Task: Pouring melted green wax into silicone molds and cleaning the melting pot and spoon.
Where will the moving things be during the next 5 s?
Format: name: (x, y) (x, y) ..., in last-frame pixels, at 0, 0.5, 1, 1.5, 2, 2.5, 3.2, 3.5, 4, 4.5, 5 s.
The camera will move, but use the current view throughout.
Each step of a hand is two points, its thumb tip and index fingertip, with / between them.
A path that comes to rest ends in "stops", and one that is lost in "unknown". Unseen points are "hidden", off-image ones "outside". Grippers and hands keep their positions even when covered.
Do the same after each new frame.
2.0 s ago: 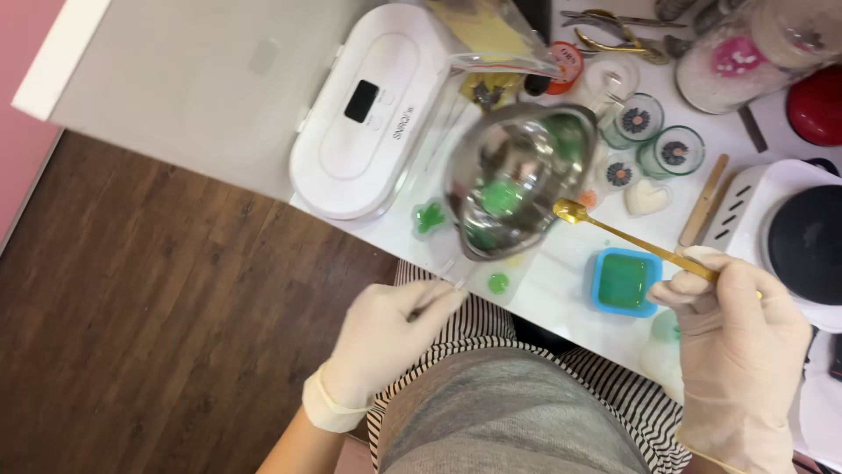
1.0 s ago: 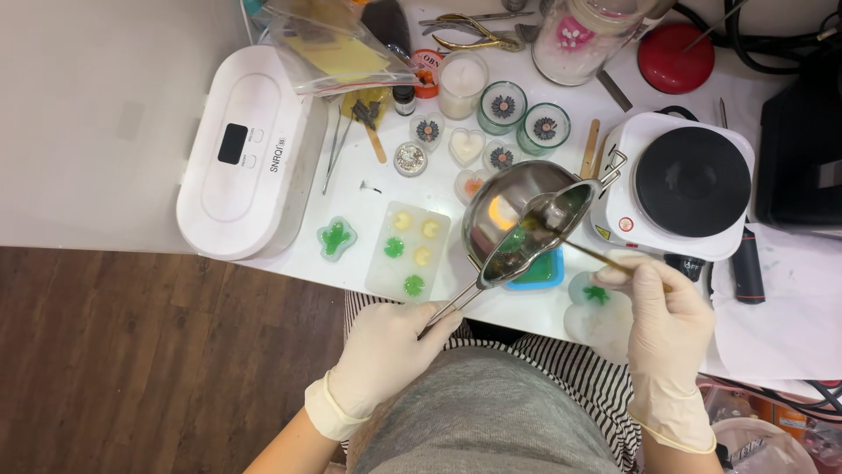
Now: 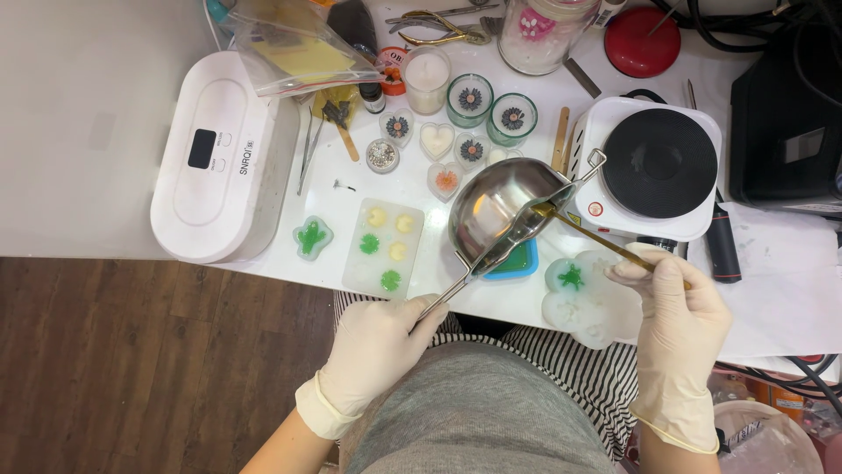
steel melting pot with wire handle: (508, 216) (510, 216) (512, 218) (499, 221) (503, 205) (511, 225) (496, 209) (518, 211) (526, 243) (536, 255) (520, 231)
long gold spoon: (601, 242) (604, 251) (603, 252) (598, 253) (604, 254) (604, 257) (602, 256) (607, 257) (615, 267) (608, 304) (586, 282)
left hand: (443, 311)/(439, 307) (444, 310)/(438, 304) (445, 313)/(439, 308) (435, 320)/(423, 326) (440, 305)/(431, 300) (443, 319)/(435, 314) (425, 303)/(418, 296) (436, 303)/(428, 296) (430, 326)/(421, 311) (432, 326)/(427, 301) (433, 318)/(430, 306)
right hand: (666, 260)/(643, 252) (661, 267)/(638, 258) (664, 269)/(641, 261) (667, 272)/(642, 263) (671, 275)/(647, 264) (667, 277)/(641, 268) (667, 277)/(643, 267) (670, 277)/(645, 266) (667, 280)/(643, 273) (620, 301)/(608, 290) (621, 294)/(608, 287)

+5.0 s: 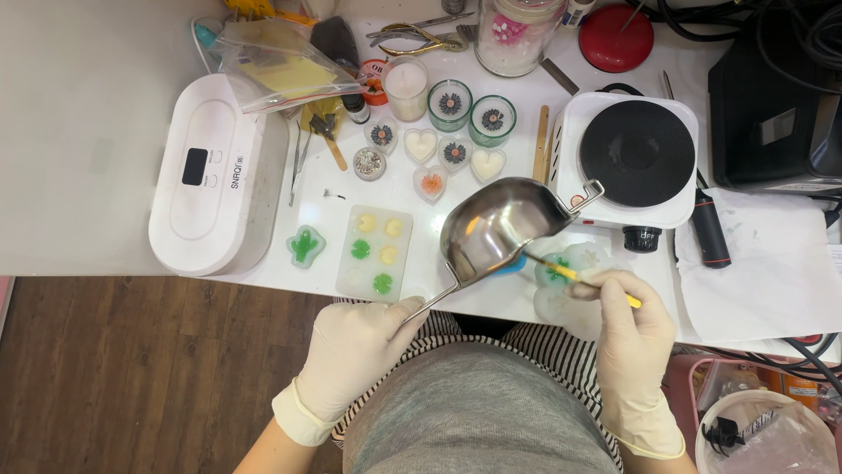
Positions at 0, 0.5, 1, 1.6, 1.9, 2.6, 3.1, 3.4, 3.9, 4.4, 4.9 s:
long gold spoon: (572, 275) (583, 242) (573, 232) (567, 249) (570, 246) (567, 244) (569, 242) (571, 238) (570, 246) (573, 239) (566, 245)
left hand: (423, 317)/(420, 306) (421, 312)/(418, 309) (420, 309)/(417, 306) (420, 309)/(413, 302) (420, 307)/(414, 298) (421, 300)/(418, 299) (415, 300)/(412, 293) stops
right hand: (607, 285)/(594, 279) (635, 252)/(617, 247) (618, 230)/(600, 228) (609, 243)/(590, 244) (631, 240)/(610, 239) (628, 239)/(603, 242) (632, 232)/(607, 236) (624, 232)/(599, 236) (629, 232)/(607, 237) stops

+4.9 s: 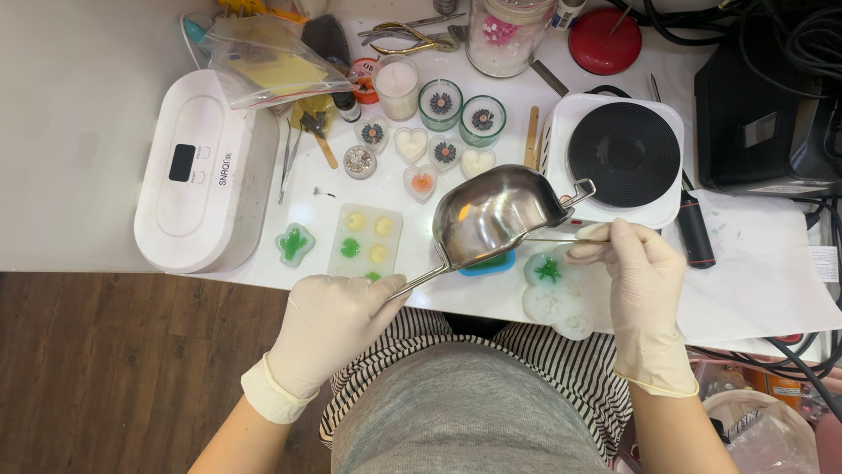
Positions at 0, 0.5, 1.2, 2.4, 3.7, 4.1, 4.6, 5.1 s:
steel melting pot with wire handle: (496, 215) (499, 217) (494, 214) (479, 200) (467, 184) (432, 171) (521, 159) (671, 117)
long gold spoon: (555, 240) (554, 242) (574, 245) (584, 241) (555, 245) (582, 233) (612, 161) (703, 154)
left hand: (404, 297)/(397, 286) (405, 300)/(397, 289) (398, 298)/(394, 285) (395, 292)/(388, 291) (401, 289)/(397, 284) (384, 278)/(400, 292) (421, 263)/(434, 289) (569, 208)/(576, 240)
right hand: (618, 223)/(594, 233) (607, 223)/(584, 234) (638, 229)/(609, 240) (658, 219)/(624, 237) (610, 226)/(589, 239) (679, 197)/(640, 221) (733, 157)/(683, 165) (840, 175)/(841, 142)

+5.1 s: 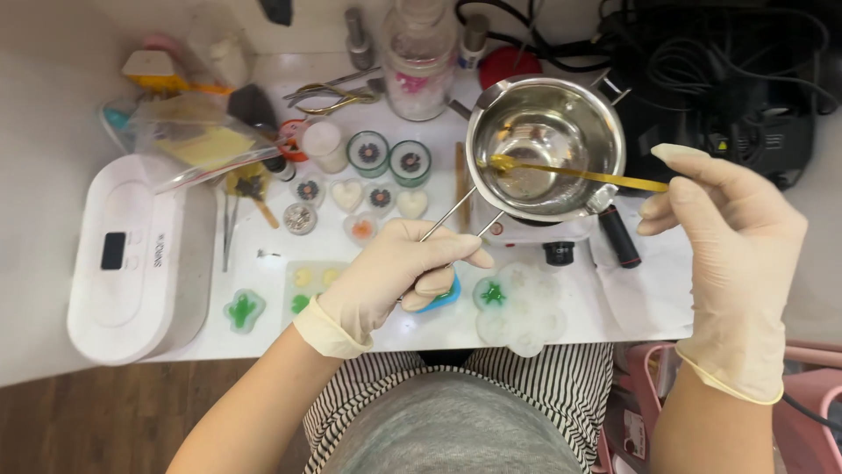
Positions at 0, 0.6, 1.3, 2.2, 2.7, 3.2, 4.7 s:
steel melting pot with wire handle: (545, 149) (567, 155) stops
long gold spoon: (580, 174) (598, 174) stops
translucent flower-shaped multi-cavity mold: (520, 308) (520, 308) (520, 308) (524, 306) (516, 313) (503, 297) (503, 297)
left hand: (468, 243)/(483, 268) (497, 227)/(511, 261) (394, 236)/(419, 230) (492, 339)/(481, 308) (474, 335)/(472, 303) (456, 311)/(450, 303) (414, 325)/(391, 251)
right hand: (675, 182)/(671, 154) (657, 260)/(642, 247) (608, 285)/(600, 280) (560, 313)/(566, 287) (549, 331)/(554, 298) (575, 300)/(572, 284) (469, 324)/(476, 311)

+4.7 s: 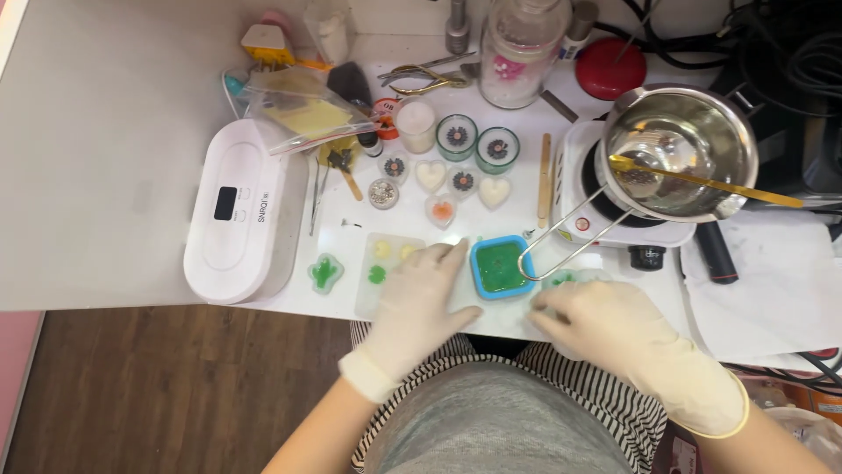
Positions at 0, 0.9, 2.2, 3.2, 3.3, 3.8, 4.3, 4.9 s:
blue square silicone mold: (503, 267) (501, 267) (456, 277) stops
left hand: (475, 313)/(462, 236) (481, 275)/(470, 285) (429, 285)/(419, 297) (429, 284)/(419, 297) (430, 282)/(418, 297) (429, 281)/(421, 294) (432, 276)/(420, 294) (415, 256)/(403, 272)
right hand: (531, 320)/(538, 309) (528, 263)/(546, 275) (520, 266)/(483, 234) (515, 265)/(482, 234) (513, 262)/(483, 232) (520, 262)/(491, 227) (697, 319)/(690, 302) (699, 313)/(716, 322)

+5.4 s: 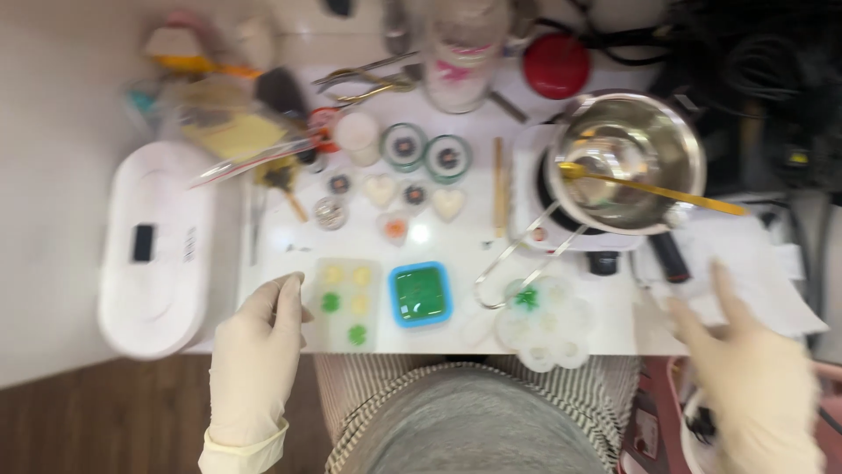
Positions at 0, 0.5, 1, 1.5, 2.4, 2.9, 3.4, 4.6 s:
steel melting pot with wire handle: (626, 163) (626, 163) (626, 163) (626, 163) (626, 163) (626, 163) (626, 163) (601, 176)
long gold spoon: (654, 190) (654, 190) (654, 190) (654, 190) (654, 190) (654, 190) (654, 190) (637, 194)
translucent rectangular six-cavity mold: (346, 304) (346, 304) (346, 304) (340, 294) (336, 282) (334, 277) (341, 289) (341, 289)
left hand: (295, 287)/(300, 280) (270, 345)/(210, 303) (288, 311)/(225, 279) (356, 348)/(297, 319) (353, 331)/(285, 302) (352, 325)/(290, 296) (306, 327)/(277, 314) (579, 316)/(587, 305)
right hand: (668, 314)/(717, 266) (453, 343)/(458, 327) (375, 328)/(375, 308) (348, 263)/(347, 249) (343, 245)/(343, 235) (344, 239)/(339, 229) (392, 302)/(371, 281) (729, 204)/(741, 165)

